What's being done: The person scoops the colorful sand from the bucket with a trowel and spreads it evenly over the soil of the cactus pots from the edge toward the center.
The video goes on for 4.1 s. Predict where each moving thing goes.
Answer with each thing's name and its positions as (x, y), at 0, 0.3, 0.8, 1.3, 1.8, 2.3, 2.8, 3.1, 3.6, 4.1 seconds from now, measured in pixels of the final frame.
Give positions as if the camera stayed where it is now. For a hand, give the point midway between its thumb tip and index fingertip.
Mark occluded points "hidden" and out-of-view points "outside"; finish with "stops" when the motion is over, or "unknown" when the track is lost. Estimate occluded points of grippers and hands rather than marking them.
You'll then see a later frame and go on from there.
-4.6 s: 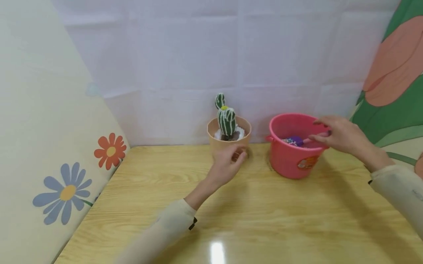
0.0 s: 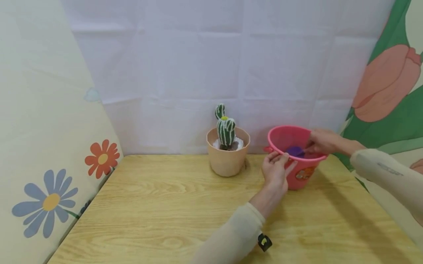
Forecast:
purple trowel with pink handle: (298, 152) (298, 152) (297, 154) (297, 153) (297, 147) (300, 142) (300, 144) (299, 143) (296, 142) (290, 141)
left hand: (268, 151) (269, 151) (268, 151) (268, 151) (268, 152) (268, 151) (270, 156) (266, 158) (250, 159) (235, 155)
right hand: (290, 152) (290, 153) (290, 153) (291, 150) (295, 146) (300, 143) (301, 145) (299, 145) (298, 141) (291, 141)

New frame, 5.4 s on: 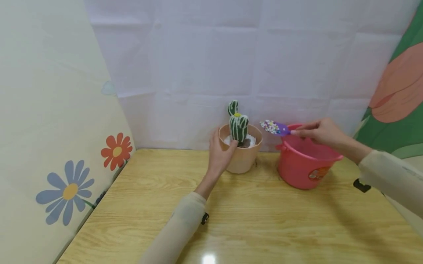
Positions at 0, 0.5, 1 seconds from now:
purple trowel with pink handle: (282, 130) (271, 128) (267, 127)
right hand: (280, 132) (268, 130) (262, 130)

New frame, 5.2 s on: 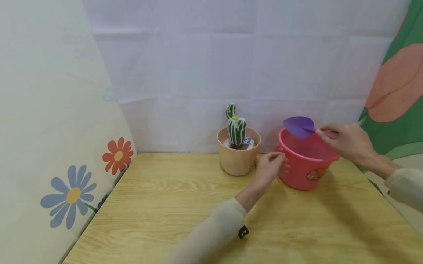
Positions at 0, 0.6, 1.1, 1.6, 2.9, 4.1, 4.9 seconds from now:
purple trowel with pink handle: hidden (319, 134) (319, 140) (310, 146) (305, 151) stops

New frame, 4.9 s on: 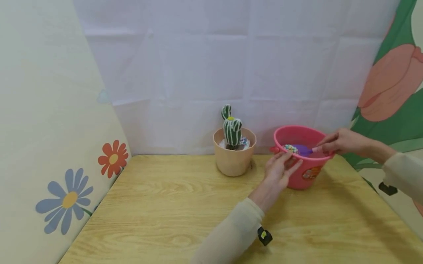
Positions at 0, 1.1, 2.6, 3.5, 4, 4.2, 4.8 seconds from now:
purple trowel with pink handle: (302, 150) (309, 139) (300, 139) (280, 132) (270, 129) (266, 129) (257, 129)
left hand: (274, 150) (274, 151) (209, 134) (204, 139) stops
right hand: (301, 148) (309, 140) (300, 139) (279, 134) (266, 132) (261, 132) (252, 131)

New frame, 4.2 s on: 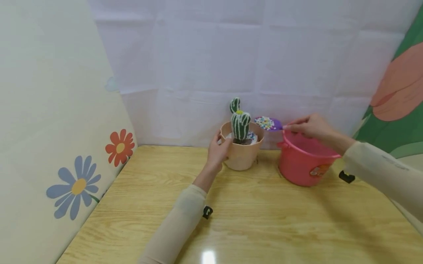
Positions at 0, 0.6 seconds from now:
purple trowel with pink handle: (275, 125) (266, 125)
right hand: (271, 128) (261, 127)

